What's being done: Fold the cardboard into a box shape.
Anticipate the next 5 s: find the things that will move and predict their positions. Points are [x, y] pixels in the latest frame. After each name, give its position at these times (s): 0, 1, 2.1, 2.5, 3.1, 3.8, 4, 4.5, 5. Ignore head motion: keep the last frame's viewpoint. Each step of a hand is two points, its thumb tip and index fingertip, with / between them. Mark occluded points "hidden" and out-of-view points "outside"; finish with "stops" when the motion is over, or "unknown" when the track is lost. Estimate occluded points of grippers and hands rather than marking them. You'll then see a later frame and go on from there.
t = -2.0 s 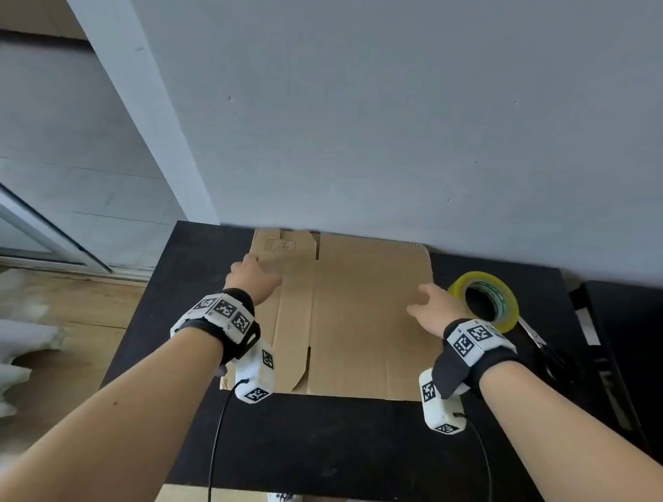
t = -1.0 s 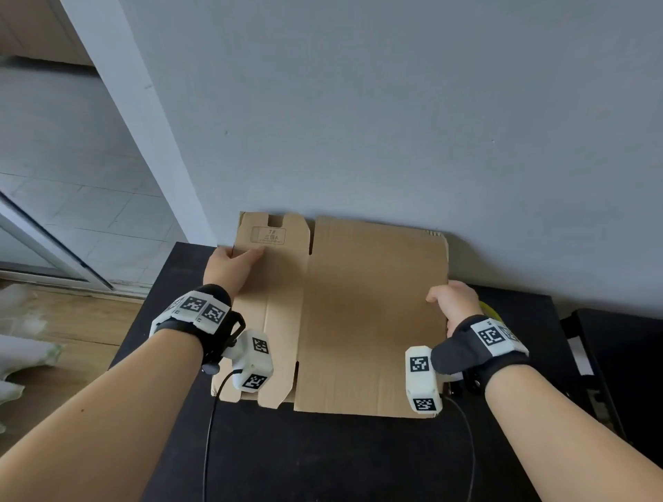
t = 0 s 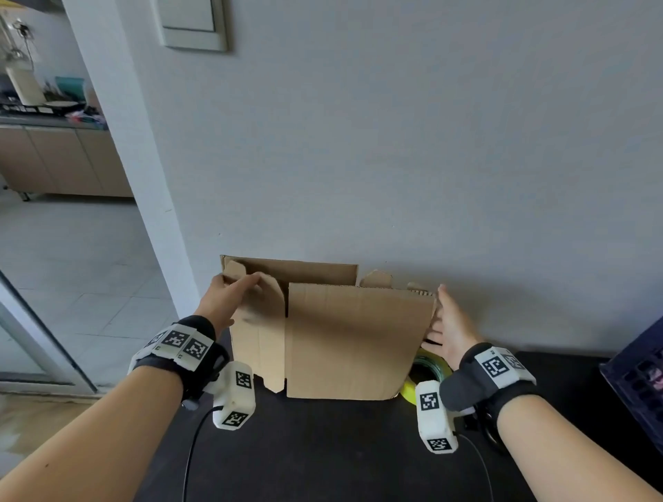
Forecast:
brown cardboard box: [329, 329] [332, 351] [330, 352] [332, 351] [331, 352] [329, 357] [327, 357] [319, 354] [324, 350]
left hand: [257, 272]/[238, 274] [285, 276]/[293, 300] [267, 273]/[286, 290] [273, 301]/[281, 312] [270, 314]/[257, 295] [272, 320]/[265, 284] [270, 319]/[270, 285] [262, 274]/[276, 288] [286, 323]/[277, 290]
right hand: [437, 285]/[419, 305] [409, 294]/[400, 307] [388, 328]/[390, 315] [394, 326]/[394, 318] [408, 336]/[396, 325] [407, 366]/[395, 325] [401, 343]/[394, 324] [377, 318]/[388, 312] [380, 326]/[395, 312]

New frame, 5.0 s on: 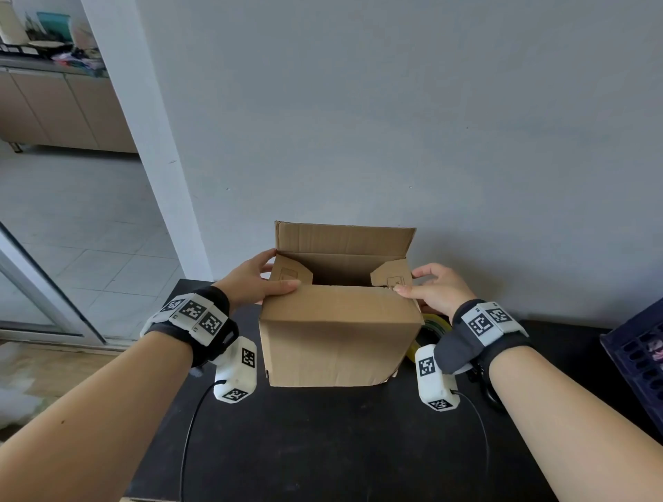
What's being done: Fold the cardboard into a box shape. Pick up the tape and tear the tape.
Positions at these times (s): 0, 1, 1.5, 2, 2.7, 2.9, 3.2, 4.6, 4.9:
yellow tape roll: [428, 336] [428, 336] [428, 336] [428, 336] [428, 336] [428, 336] [428, 336] [489, 328] [527, 300]
left hand: [299, 282]/[288, 248] [301, 289]/[294, 256] [299, 274]/[290, 272] [286, 264]/[276, 242] [330, 234]/[331, 218] [393, 248]/[394, 236] [489, 273]/[487, 268] [485, 320]/[469, 321] [525, 273]/[508, 280]
right hand: [392, 288]/[407, 275] [394, 267]/[396, 260] [399, 283]/[402, 275] [393, 277]/[395, 253] [434, 267]/[428, 263] [465, 294]/[454, 289] [506, 322]/[496, 317] [516, 319]/[493, 293] [518, 306]/[513, 276]

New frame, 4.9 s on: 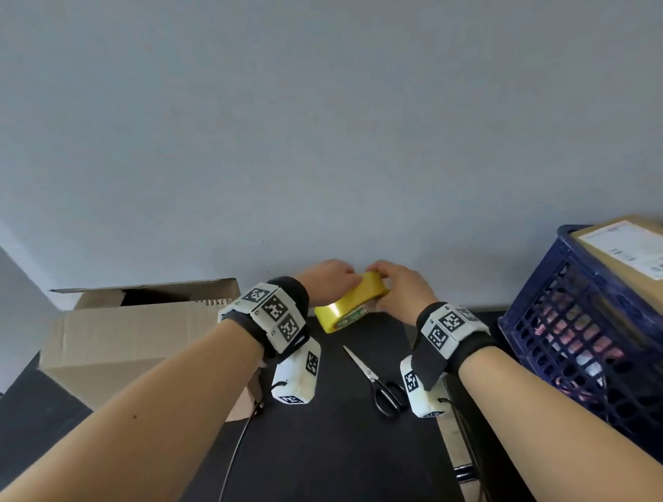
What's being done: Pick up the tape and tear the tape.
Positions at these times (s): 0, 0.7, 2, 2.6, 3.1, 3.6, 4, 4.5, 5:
yellow tape roll: [351, 302] [329, 238] [297, 246] [287, 242] [282, 243] [276, 233] [262, 237] [248, 235] [235, 230]
left hand: [359, 273]/[354, 282] [336, 214]/[327, 233] [296, 236]/[304, 240] [288, 222]/[296, 237] [271, 226]/[289, 237] [268, 213]/[282, 225] [237, 232]/[259, 233] [235, 223]/[248, 229] [237, 205]/[252, 219]
right hand: [366, 307]/[363, 276] [358, 255]/[352, 229] [331, 236]/[326, 228] [327, 237]/[317, 221] [324, 236]/[310, 218] [319, 228]/[310, 212] [310, 230]/[296, 212] [300, 226]/[288, 209] [289, 221]/[276, 200]

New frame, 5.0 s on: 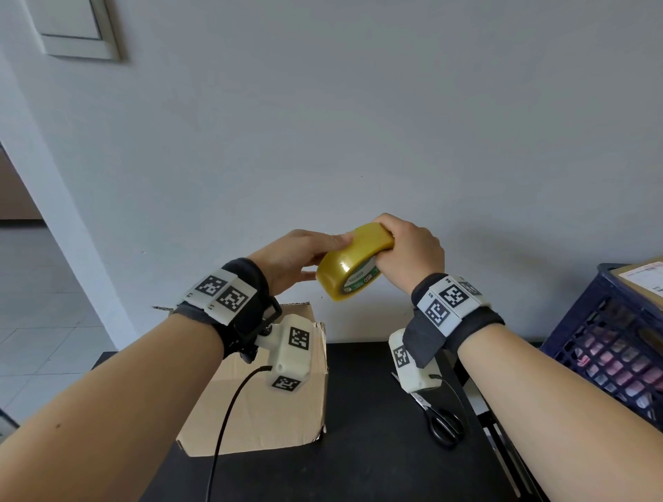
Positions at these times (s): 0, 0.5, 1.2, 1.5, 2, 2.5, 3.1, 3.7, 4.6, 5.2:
yellow tape roll: [354, 261] [356, 265] [358, 257] [360, 253] [364, 253] [360, 258] [364, 263] [364, 259] [375, 262] [371, 257]
left hand: [352, 239]/[354, 251] [348, 241]/[349, 231] [356, 215]/[354, 218] [371, 217]/[372, 204] [377, 220]/[374, 215] [372, 225]/[358, 228] [377, 232]/[367, 227] [373, 229]/[365, 220] [382, 227]/[376, 221] [379, 220]/[375, 209]
right hand: [385, 254]/[370, 234] [381, 260]/[375, 254] [375, 260]/[368, 252] [376, 254]/[368, 249] [382, 253]/[375, 247] stops

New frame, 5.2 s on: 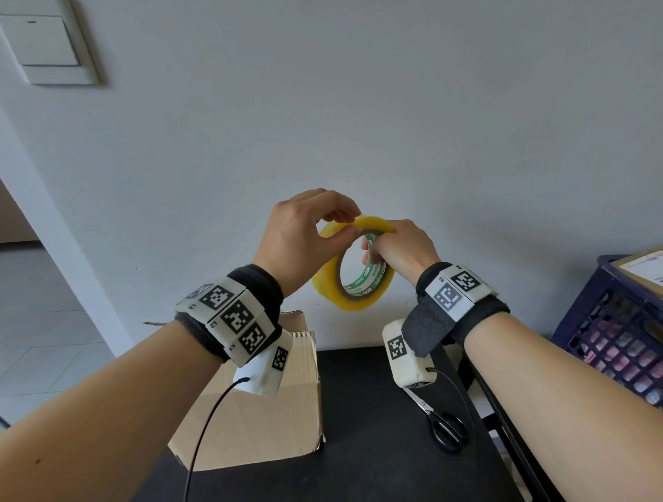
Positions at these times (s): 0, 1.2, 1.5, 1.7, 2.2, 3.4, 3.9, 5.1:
yellow tape roll: [354, 263] [327, 272] [323, 288] [327, 291] [337, 293] [343, 278] [346, 278] [353, 293]
left hand: [358, 226]/[354, 215] [293, 238]/[296, 236] [277, 239]/[265, 262] [281, 245]/[266, 267] [282, 249]/[279, 267] [326, 233]/[334, 232] [332, 234]/[339, 236] [321, 247]/[319, 255]
right hand: [370, 258]/[359, 256] [350, 256]/[340, 254] [344, 261]/[343, 270] [346, 263]/[346, 273] [357, 270]/[358, 276] [369, 277]/[353, 277] [369, 278]/[354, 277] [367, 284]/[358, 288]

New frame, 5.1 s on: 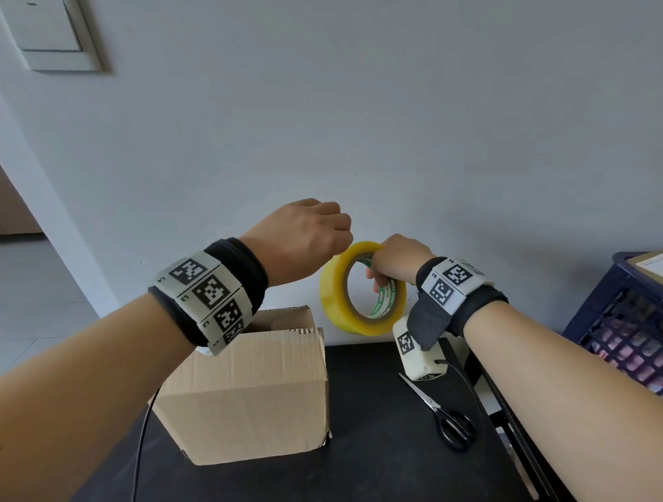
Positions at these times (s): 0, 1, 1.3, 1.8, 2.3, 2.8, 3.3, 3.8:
yellow tape roll: [363, 289] [363, 282] [365, 283] [368, 291] [358, 285] [350, 283] [324, 293] [305, 298]
left hand: [331, 241]/[329, 250] [343, 234]/[346, 229] [336, 249]/[342, 250] [338, 259]/[332, 261] [320, 247]/[316, 247] [321, 242]/[338, 232] [293, 244]/[295, 249] [266, 255]/[270, 257]
right hand: [377, 280]/[367, 284] [382, 277]/[368, 280] [378, 277]/[371, 279] [385, 284]/[374, 287] [377, 281]/[365, 284] [367, 278]/[355, 280] [343, 286]/[331, 288] [321, 289]/[314, 290]

